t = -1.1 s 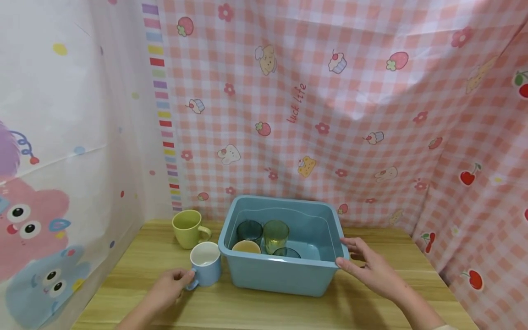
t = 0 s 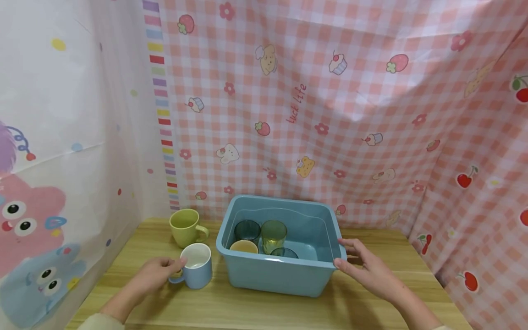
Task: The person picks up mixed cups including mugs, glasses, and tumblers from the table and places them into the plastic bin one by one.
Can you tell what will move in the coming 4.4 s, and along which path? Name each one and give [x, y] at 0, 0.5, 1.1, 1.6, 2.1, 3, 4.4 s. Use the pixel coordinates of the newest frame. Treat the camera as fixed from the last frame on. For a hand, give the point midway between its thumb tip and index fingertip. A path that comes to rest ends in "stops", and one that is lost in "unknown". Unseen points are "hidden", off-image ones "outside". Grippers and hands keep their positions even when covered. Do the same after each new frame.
light blue mug with white interior: [196, 266] [197, 266] [198, 266] [199, 264] [195, 252] [197, 223] [240, 200]
left hand: [186, 257] [188, 261] [186, 264] [190, 260] [185, 250] [183, 223] [223, 202]

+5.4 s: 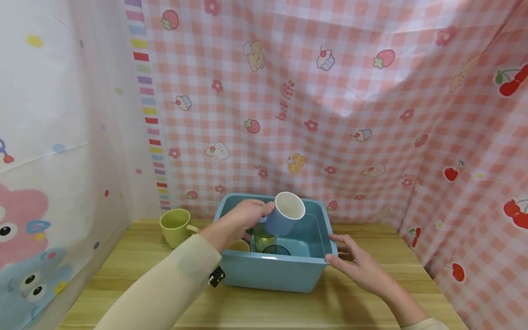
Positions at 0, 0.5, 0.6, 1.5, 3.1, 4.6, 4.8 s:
light blue mug with white interior: [285, 213] [300, 225] [301, 227] [310, 240] [304, 233] [304, 251] [301, 253]
left hand: [271, 208] [285, 218] [285, 219] [293, 236] [289, 229] [287, 252] [279, 253]

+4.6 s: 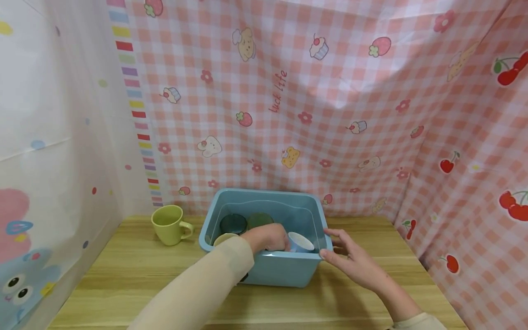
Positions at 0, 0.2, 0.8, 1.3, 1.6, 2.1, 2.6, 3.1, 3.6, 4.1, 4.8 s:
left hand: [282, 246] [274, 248] [284, 243] [272, 223] [228, 201] [178, 209] [177, 211] [159, 227] [171, 228] [169, 226] [176, 221]

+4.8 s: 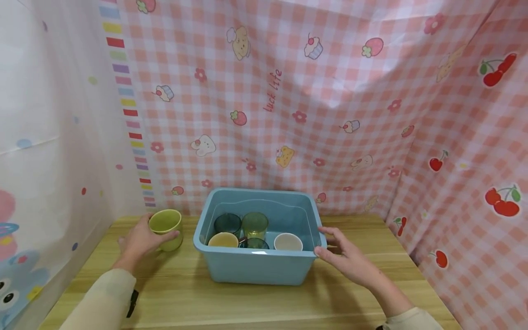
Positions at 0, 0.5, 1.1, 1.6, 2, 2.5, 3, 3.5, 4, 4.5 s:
green ceramic mug: [167, 229] [168, 229] [167, 226] [183, 190] [217, 175] [266, 184] [290, 197] [291, 206] [290, 211] [290, 213]
left hand: [169, 221] [170, 222] [172, 217] [187, 185] [219, 170] [265, 179] [289, 193] [289, 200] [287, 203] [286, 206]

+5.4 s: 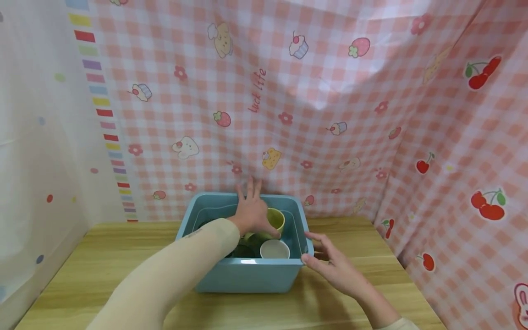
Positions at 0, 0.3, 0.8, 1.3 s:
left hand: [270, 223] [270, 226] [265, 208] [224, 177]

